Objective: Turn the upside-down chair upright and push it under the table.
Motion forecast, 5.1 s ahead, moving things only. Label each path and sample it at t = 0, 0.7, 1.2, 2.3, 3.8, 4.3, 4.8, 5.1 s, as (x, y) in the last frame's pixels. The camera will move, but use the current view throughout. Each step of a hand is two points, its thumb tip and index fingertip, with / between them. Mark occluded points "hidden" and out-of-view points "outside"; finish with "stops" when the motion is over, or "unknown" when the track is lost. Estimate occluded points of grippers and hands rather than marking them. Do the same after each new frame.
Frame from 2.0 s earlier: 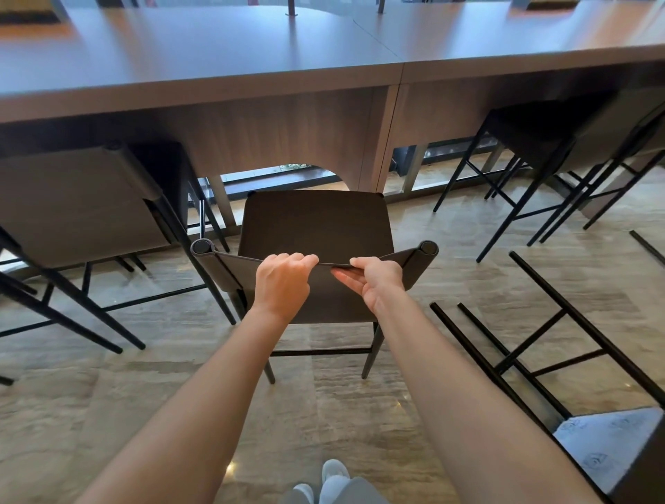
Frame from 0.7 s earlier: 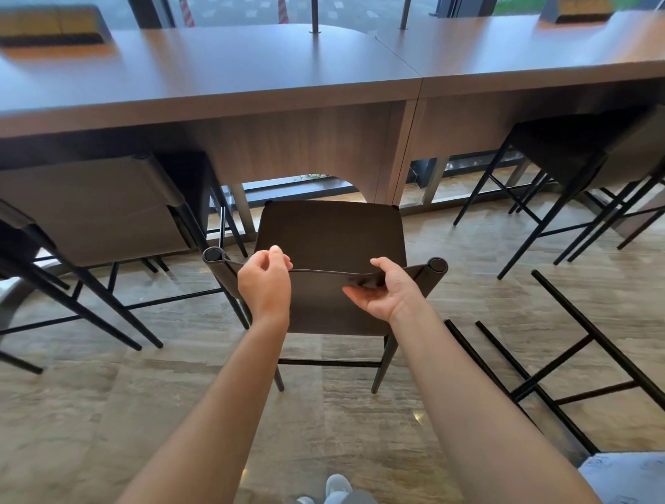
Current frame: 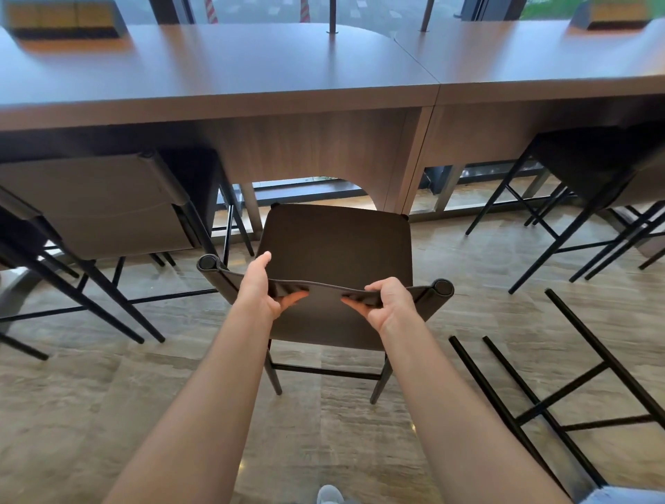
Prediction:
dark brown bar stool with black legs: (332, 283) (329, 276) (319, 254) (312, 217) (295, 197) stops
left hand: (274, 252)/(279, 266) (273, 273)/(277, 262) (261, 223)/(263, 214) (261, 160)/(261, 152) (254, 137)/(251, 131) (251, 143)/(249, 139) stops
right hand: (364, 296)/(368, 284) (360, 280)/(364, 265) (341, 234)/(349, 224) (339, 158)/(340, 151) (322, 138)/(325, 130) (318, 143)/(319, 134) (318, 142)/(324, 136) (317, 143)/(320, 140)

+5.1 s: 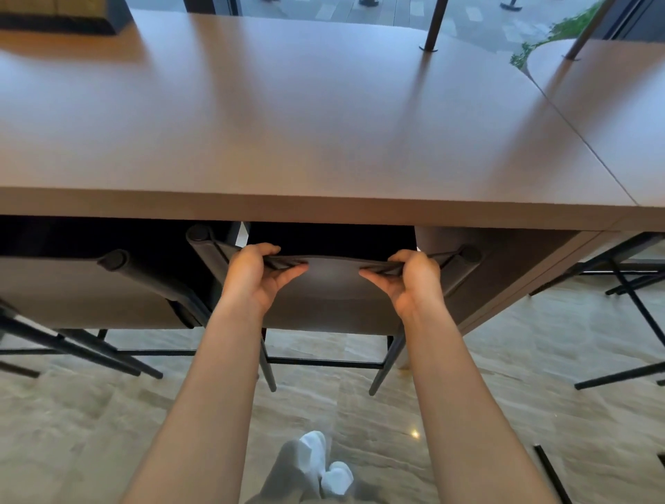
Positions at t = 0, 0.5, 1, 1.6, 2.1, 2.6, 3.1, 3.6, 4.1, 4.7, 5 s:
dark brown bar stool with black legs: (329, 286) (328, 296) (328, 303) (327, 303) (327, 305) (323, 302) (323, 302) (323, 302) (323, 302) hidden hidden
left hand: (281, 250)/(284, 245) (281, 284)/(280, 272) (278, 318)/(280, 302) (278, 319)/(277, 301) (278, 305)/(280, 302) (290, 331)/(305, 333) (343, 466)/(367, 450) outside unknown
right hand: (385, 262)/(389, 250) (384, 288)/(389, 275) (381, 319)/(390, 303) (384, 319)/(395, 304) (384, 316)/(393, 307) (428, 345)/(415, 338) outside outside unknown

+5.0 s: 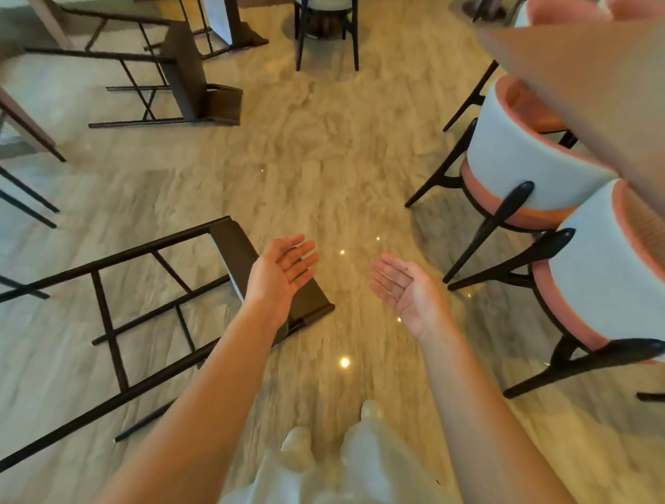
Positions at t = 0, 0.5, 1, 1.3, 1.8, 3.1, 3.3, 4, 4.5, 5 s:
dark brown bar stool with black legs: (203, 307) (203, 307) (203, 307) (203, 307) (203, 307) (203, 307) (254, 309) (255, 307) (253, 306) (241, 299)
left hand: (290, 241)/(307, 238) (345, 190)/(353, 186) (330, 165)/(336, 161) (322, 159)/(328, 154) (321, 191)/(321, 187) (310, 276)/(300, 271) (311, 277)/(299, 271) (319, 280)/(299, 274) (322, 279)/(301, 272) (319, 274)/(298, 265)
right hand: (396, 260)/(381, 257) (424, 190)/(411, 192) (402, 155)/(391, 157) (386, 147)/(376, 149) (357, 172)/(351, 175) (310, 263)/(311, 265) (310, 265)/(310, 267) (312, 265)/(310, 265) (315, 262)/(314, 262) (311, 248)/(306, 255)

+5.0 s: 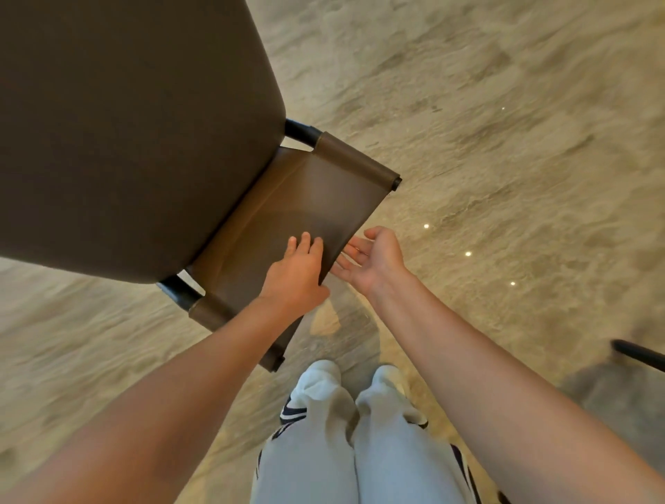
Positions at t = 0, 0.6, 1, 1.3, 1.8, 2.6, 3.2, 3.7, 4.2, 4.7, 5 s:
dark brown bar stool with black legs: (192, 177) (32, 65) outside outside outside outside outside outside outside outside outside
left hand: (324, 284)/(317, 232) (57, 127)/(109, 67) outside unknown
right hand: (361, 234)/(339, 235) (151, 32)/(120, 25) outside outside unknown

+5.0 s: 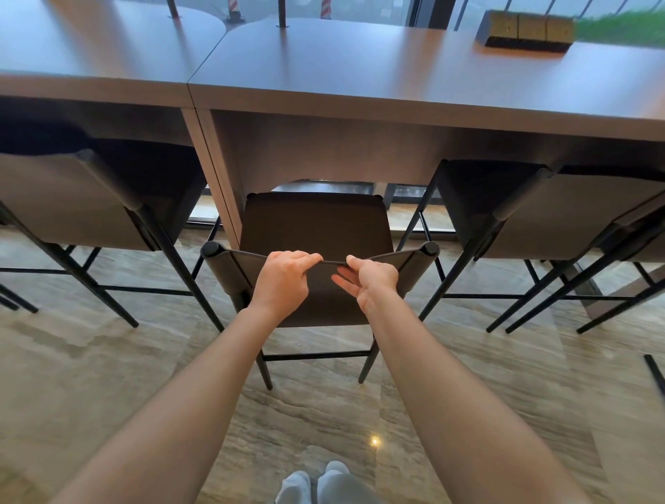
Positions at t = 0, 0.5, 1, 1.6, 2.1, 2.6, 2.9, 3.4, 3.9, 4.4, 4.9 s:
dark brown bar stool with black legs: (318, 267) (319, 266) (320, 263) (323, 259) (322, 259) (318, 243) (317, 229) (331, 197) (351, 180) (342, 188) (334, 196)
left hand: (303, 265)/(316, 252) (287, 244)/(303, 248) (278, 232)/(278, 249) (273, 224)/(276, 242) (276, 236)/(275, 245) (287, 226)/(281, 218) (286, 200)/(280, 192) (299, 152)/(298, 143) (321, 128)/(321, 118) (312, 153)/(318, 144) (300, 171)/(302, 163)
right hand: (346, 261)/(351, 261) (341, 257)/(346, 259) (358, 246)/(362, 249) (361, 253)/(366, 246) (362, 255)/(366, 248) (366, 234)/(368, 226) (364, 210)/(367, 199) (373, 156)/(376, 146) (392, 136)/(391, 128) (378, 161)/(384, 151) (366, 183)/(370, 178)

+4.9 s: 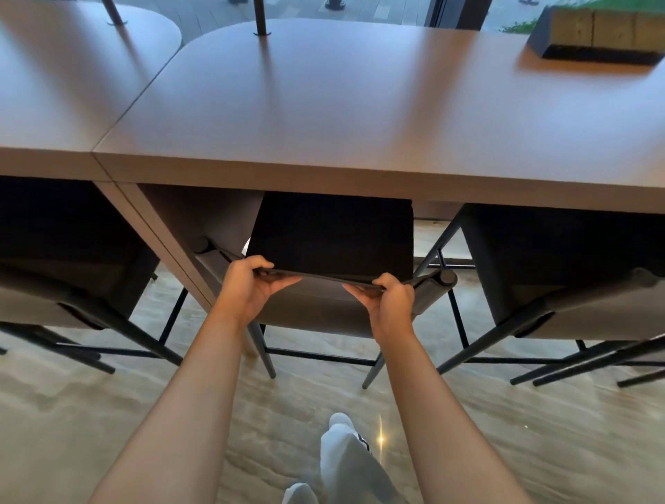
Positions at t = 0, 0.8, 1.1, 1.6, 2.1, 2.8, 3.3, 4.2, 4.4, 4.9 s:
left hand: (273, 269)/(279, 249) (285, 266)/(286, 245) (286, 266)/(292, 252) (288, 264)/(293, 252) (289, 264)/(291, 259) (296, 253)/(293, 255) (418, 352)/(435, 339) outside outside unknown
right hand: (370, 285)/(375, 267) (381, 279)/(382, 261) (378, 278)/(383, 260) (378, 277)/(380, 261) (380, 277)/(384, 260) (419, 272)/(413, 275) (646, 465)/(573, 423) unknown

